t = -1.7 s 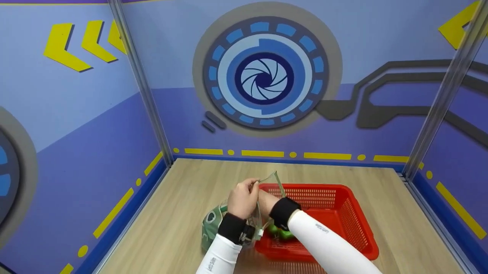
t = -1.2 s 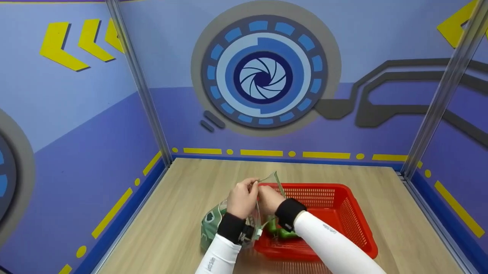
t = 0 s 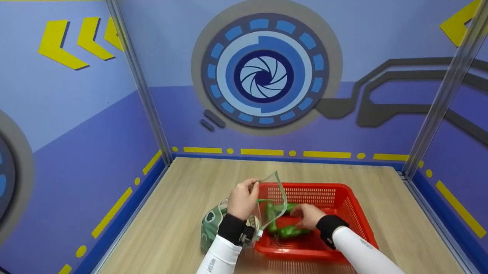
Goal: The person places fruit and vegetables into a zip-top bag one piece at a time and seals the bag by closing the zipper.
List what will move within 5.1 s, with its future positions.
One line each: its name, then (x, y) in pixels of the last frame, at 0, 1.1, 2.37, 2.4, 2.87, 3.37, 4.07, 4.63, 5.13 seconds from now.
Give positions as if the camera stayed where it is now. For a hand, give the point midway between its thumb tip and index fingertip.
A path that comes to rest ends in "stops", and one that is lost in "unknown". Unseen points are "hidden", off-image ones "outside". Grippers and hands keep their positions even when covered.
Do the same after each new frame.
green pepper: (291, 231) (293, 225) (283, 196) (283, 196) hidden hidden hidden hidden hidden
right hand: (296, 224) (300, 230) (282, 202) (282, 203) (259, 208) (258, 198) (286, 175) (288, 199) (275, 211)

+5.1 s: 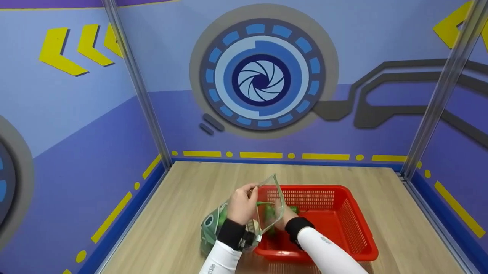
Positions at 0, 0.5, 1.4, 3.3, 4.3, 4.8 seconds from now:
green pepper: (269, 219) (280, 207) (301, 184) hidden hidden hidden
green pepper: (291, 210) (291, 210) (291, 210) (291, 210) (291, 210) (279, 210)

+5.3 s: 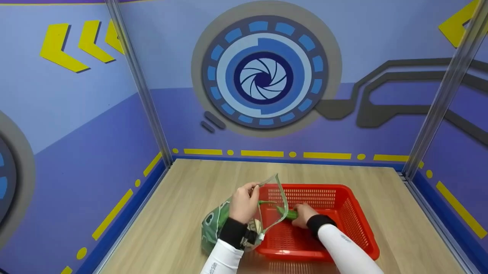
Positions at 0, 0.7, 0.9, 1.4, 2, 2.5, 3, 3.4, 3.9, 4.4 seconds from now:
clear zip-top bag with green print: (229, 221) (229, 220) (228, 220) (228, 221) (228, 220) (233, 221) (240, 211) stops
green pepper: (288, 214) (291, 185) (280, 193) hidden hidden hidden (240, 190) (232, 189) stops
left hand: (262, 187) (262, 185) (262, 185) (261, 184) (260, 183) (259, 182) (231, 167) (215, 166) (228, 209) (228, 215)
right hand: (296, 218) (291, 196) (282, 201) (258, 200) (257, 196) (287, 203) (266, 191) (253, 181) (258, 181) (238, 191)

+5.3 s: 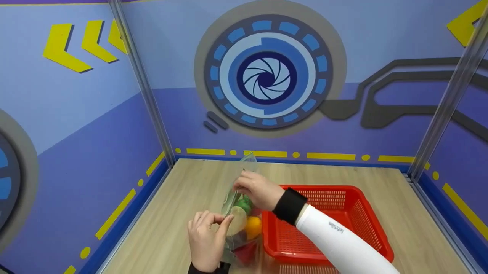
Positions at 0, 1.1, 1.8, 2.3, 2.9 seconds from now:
clear zip-top bag with green print: (242, 213) (245, 214) (245, 211) (225, 214) (232, 217)
left hand: (233, 223) (235, 226) (242, 222) (251, 204) (232, 212)
right hand: (239, 193) (263, 160) (249, 226) unknown

